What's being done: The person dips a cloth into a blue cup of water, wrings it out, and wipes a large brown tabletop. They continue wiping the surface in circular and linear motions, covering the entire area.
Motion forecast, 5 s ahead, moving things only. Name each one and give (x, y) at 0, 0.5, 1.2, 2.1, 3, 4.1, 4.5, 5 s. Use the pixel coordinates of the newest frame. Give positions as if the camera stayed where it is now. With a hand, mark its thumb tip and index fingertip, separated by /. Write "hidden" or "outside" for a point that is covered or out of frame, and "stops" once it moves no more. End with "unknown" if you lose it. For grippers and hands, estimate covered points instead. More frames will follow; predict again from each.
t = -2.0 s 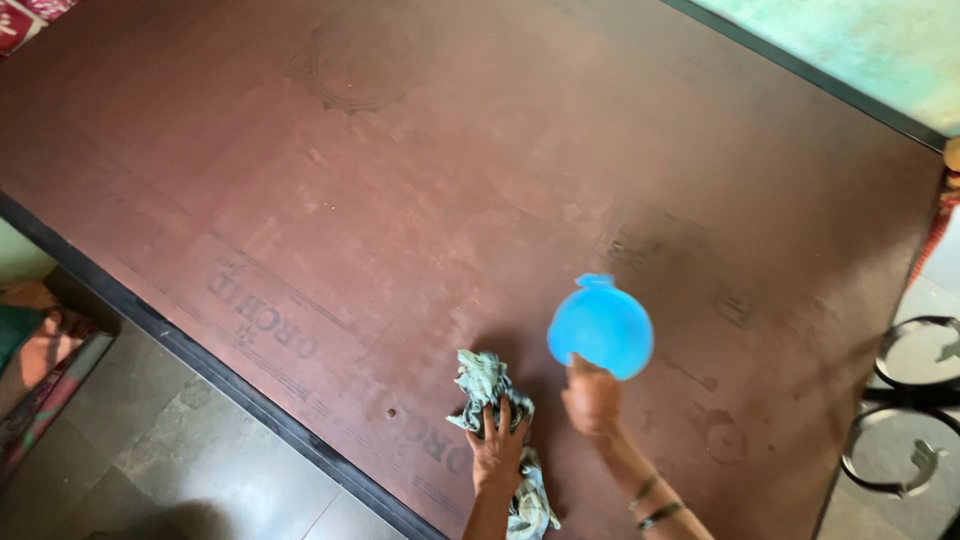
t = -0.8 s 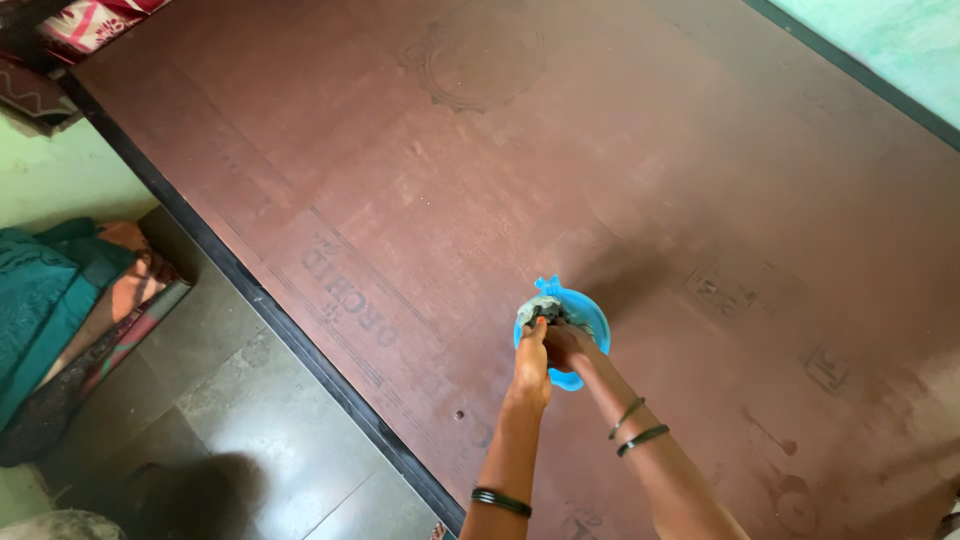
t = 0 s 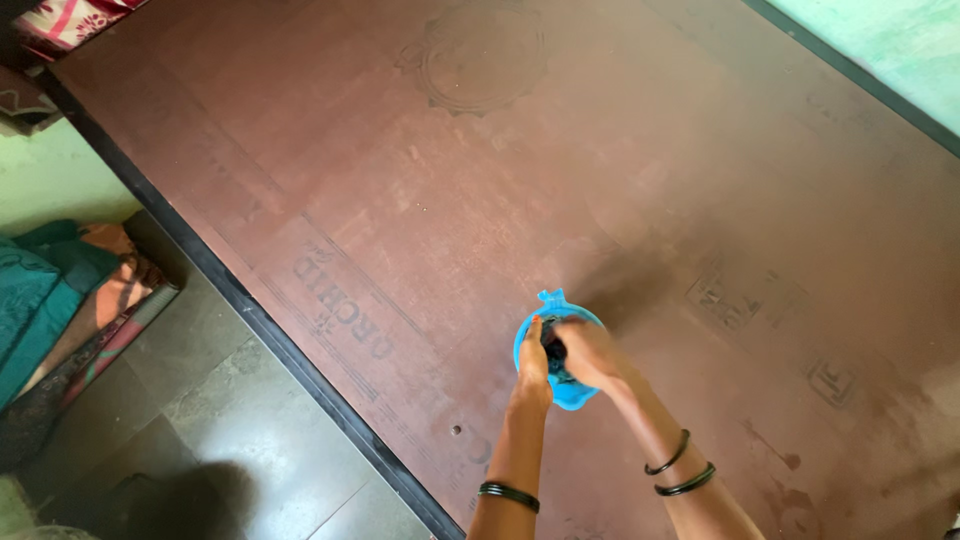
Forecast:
green and dark patterned cloth: (555, 345) (558, 357) (561, 342) (554, 345) (552, 347) (571, 356) (566, 347) (551, 338)
left hand: (534, 319)/(552, 319) (534, 321)/(545, 324) (533, 320)/(540, 323) (531, 317)/(546, 318) (530, 318)/(555, 317) (544, 314)/(580, 325) (554, 306)/(566, 312) (551, 324)/(562, 323)
right hand: (568, 353)/(551, 335) (553, 357)/(543, 344) (550, 369)/(536, 355) (565, 350)/(558, 337) (562, 351)/(548, 338) (596, 349)/(581, 331) (568, 335)/(565, 321) (570, 345)/(553, 317)

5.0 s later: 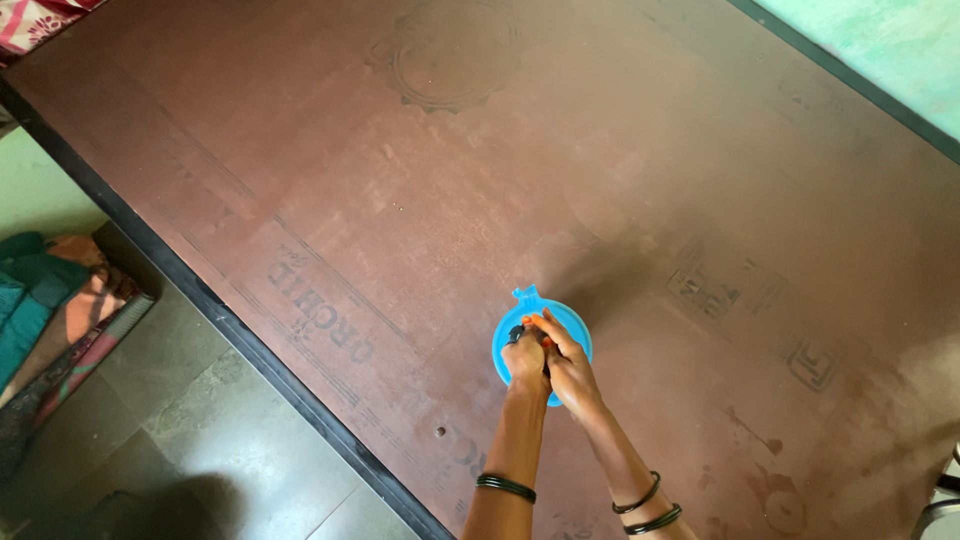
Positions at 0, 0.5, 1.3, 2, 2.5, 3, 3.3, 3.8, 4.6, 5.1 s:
green and dark patterned cloth: (530, 339) (533, 338) (530, 332) (561, 340) (574, 324) (519, 279) (444, 237) (388, 149) (410, 168) (405, 132)
left hand: (531, 323)/(541, 322) (526, 320)/(544, 327) (503, 313)/(539, 314) (553, 338)/(552, 314) (585, 335)/(578, 312) (509, 255)/(511, 249) (388, 223)/(392, 211) (300, 185)/(290, 174) (350, 204)/(332, 171) (329, 178)/(313, 156)
right hand: (548, 345)/(530, 318) (549, 340)/(534, 320) (533, 329)/(531, 340) (564, 344)/(556, 307) (607, 333)/(600, 304) (550, 284)/(536, 253) (504, 226)/(499, 219) (449, 105)/(456, 120) (383, 188)/(394, 159) (385, 140)/(393, 115)

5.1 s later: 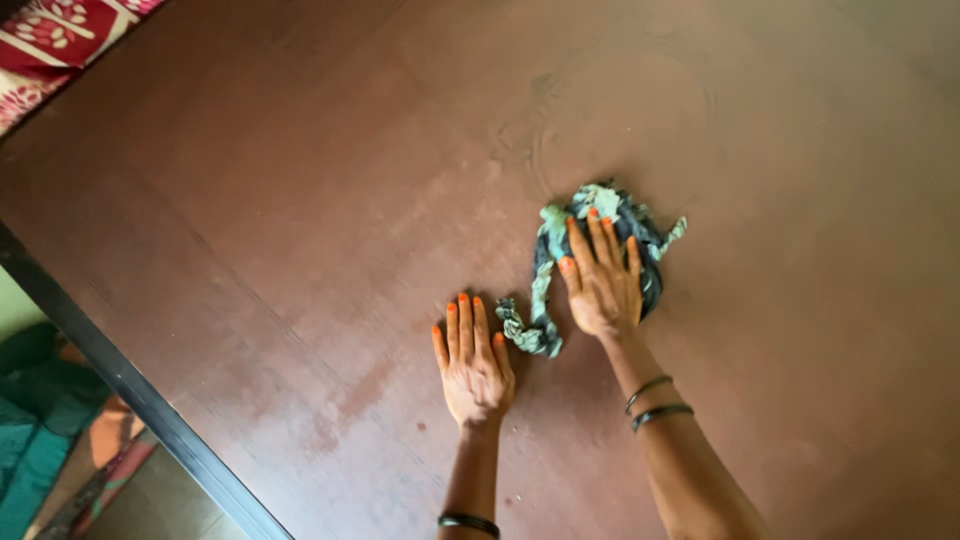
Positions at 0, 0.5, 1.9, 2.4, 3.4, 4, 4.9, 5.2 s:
green and dark patterned cloth: (593, 247) (558, 223) (513, 285) (671, 261) (520, 153) (835, 207) (666, 108) (761, 97)
left hand: (497, 332)/(473, 299) (491, 338)/(465, 300) (493, 323)/(453, 287) (512, 277)/(476, 231) (521, 241)/(487, 198) (516, 228)/(481, 184) (487, 171)/(463, 144) (507, 78)/(484, 34)
right hand: (563, 260)/(574, 220) (507, 271)/(532, 212) (495, 327)/(498, 280) (653, 294)/(673, 248) (502, 178)/(512, 139) (824, 197)/(866, 197) (651, 138)/(684, 109) (736, 102)/(780, 82)

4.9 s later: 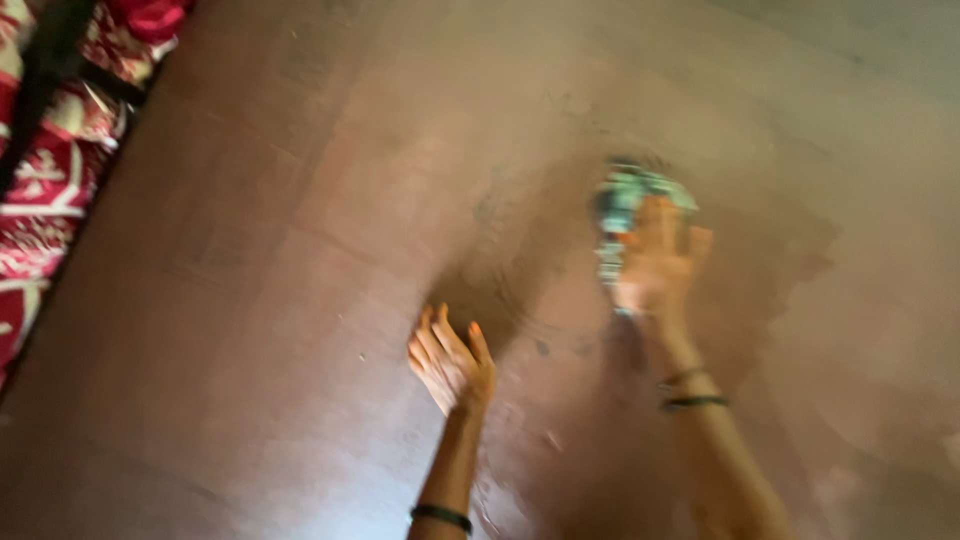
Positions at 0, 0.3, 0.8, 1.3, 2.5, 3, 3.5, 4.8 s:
green and dark patterned cloth: (633, 210) (723, 168) (461, 129) (691, 97) (522, 166) (577, 66) (429, 60) outside
left hand: (473, 327)/(440, 306) (463, 225)/(425, 188) (462, 225)/(426, 188) (484, 228)/(457, 192) (435, 173)/(425, 138) (443, 146)/(427, 105) (439, 150)/(418, 108) (430, 135)/(405, 103)
right hand: (628, 244)/(652, 207) (699, 177)/(738, 148) (445, 159)/(459, 116) (673, 109)/(706, 80) (499, 185)/(509, 144) (560, 68)/(586, 23) (398, 98)/(396, 45) (453, 21)/outside

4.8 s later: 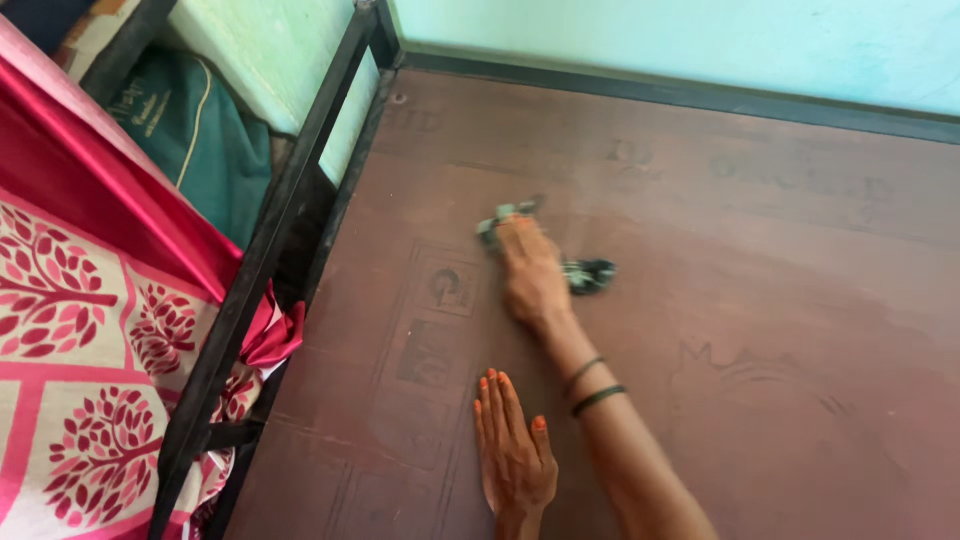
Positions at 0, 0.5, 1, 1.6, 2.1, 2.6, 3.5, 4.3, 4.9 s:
green and dark patterned cloth: (533, 245) (592, 300) (679, 297) (656, 195) (899, 233) (738, 191) (629, 228) (406, 245) (436, 189)
left hand: (539, 412)/(499, 375) (548, 410)/(505, 376) (608, 367)/(580, 317) (641, 322)/(632, 274) (633, 314)/(622, 269) (631, 302)/(600, 266) (470, 372)/(437, 335) (452, 374)/(409, 336) (449, 367)/(402, 331)
right hand: (516, 266)/(507, 221) (582, 335)/(587, 300) (658, 313)/(685, 282) (648, 208)/(661, 176) (888, 259)/(917, 219) (726, 213)/(743, 184) (618, 253)/(635, 222) (424, 277)/(416, 254) (436, 210)/(440, 178)

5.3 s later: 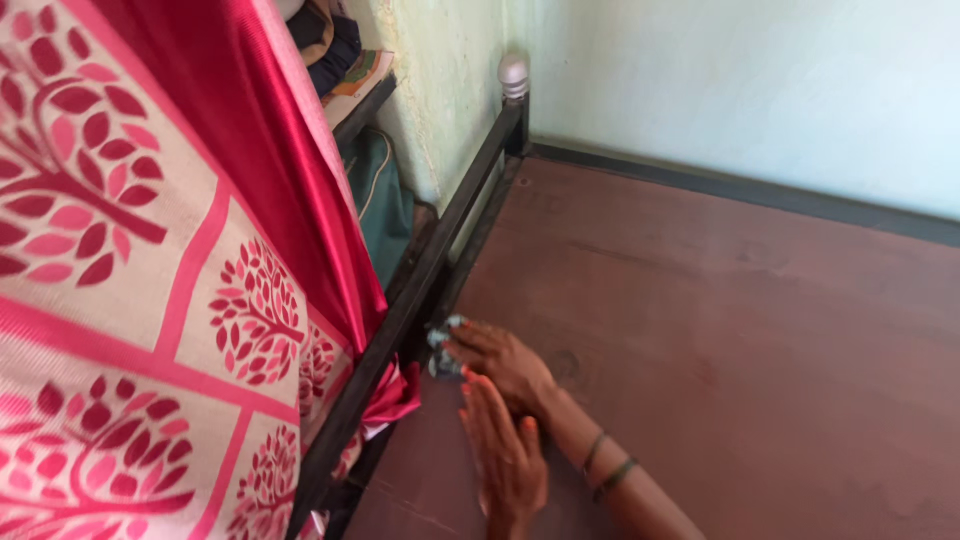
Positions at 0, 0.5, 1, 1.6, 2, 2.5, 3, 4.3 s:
green and dark patterned cloth: (449, 347) (525, 325) (471, 475) (421, 378) (381, 406) outside (441, 436) (379, 327)
left hand: (530, 414)/(482, 377) (508, 410)/(466, 382) (476, 492)/(444, 452) (455, 521)/(409, 490) (435, 529)/(389, 497) outside (390, 517)/(371, 480) (346, 404)/(330, 378)
right hand: (464, 371)/(445, 340) (540, 349)/(530, 318) (490, 525)/(471, 485) (430, 400)/(420, 365) (388, 431)/(378, 396) outside (447, 461)/(450, 420) (377, 345)/(385, 316)

